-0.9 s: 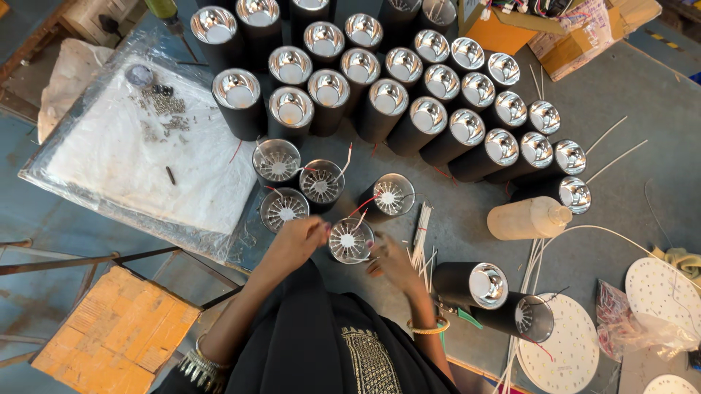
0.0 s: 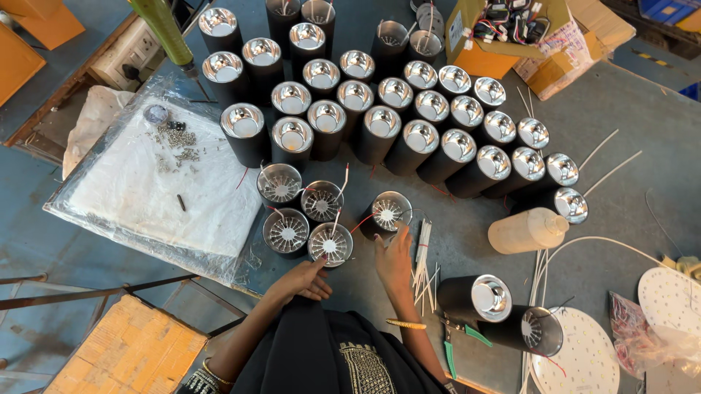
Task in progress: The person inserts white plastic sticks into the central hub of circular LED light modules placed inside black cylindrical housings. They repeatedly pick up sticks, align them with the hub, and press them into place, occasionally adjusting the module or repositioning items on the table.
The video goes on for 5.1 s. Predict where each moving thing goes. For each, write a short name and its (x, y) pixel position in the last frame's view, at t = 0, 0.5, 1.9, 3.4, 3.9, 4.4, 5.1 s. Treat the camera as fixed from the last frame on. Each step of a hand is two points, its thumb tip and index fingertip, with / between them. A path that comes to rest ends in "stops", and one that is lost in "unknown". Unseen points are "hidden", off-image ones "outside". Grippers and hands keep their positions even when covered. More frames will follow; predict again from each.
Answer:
black cylindrical housing with wired LED module: (389, 214) (385, 244) (384, 258) stops
bundle of white plastic sticks: (423, 245) (423, 245) (433, 246) (420, 258) (432, 265) (429, 238) (419, 259)
left hand: (322, 255)/(325, 277) (324, 251)/(333, 254) (440, 244)/(435, 242) (431, 250)/(434, 254) (459, 253)/(436, 259) (446, 227)/(427, 226) (446, 244)/(453, 243)
right hand: (377, 237)/(398, 223) (392, 268)/(395, 259) (436, 270)/(439, 261) (423, 280)/(426, 273) (435, 269)/(427, 274) (422, 285)/(412, 289) (426, 293)/(427, 282)

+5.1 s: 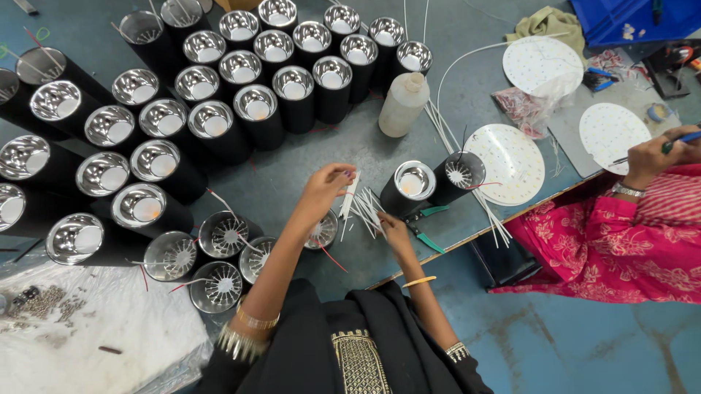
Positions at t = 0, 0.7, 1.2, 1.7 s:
left hand: (350, 171)/(356, 165) (365, 384)/(376, 374) outside outside
right hand: (377, 214)/(371, 205) (386, 224)/(379, 223) (381, 227)/(374, 226) (376, 232)/(378, 228)

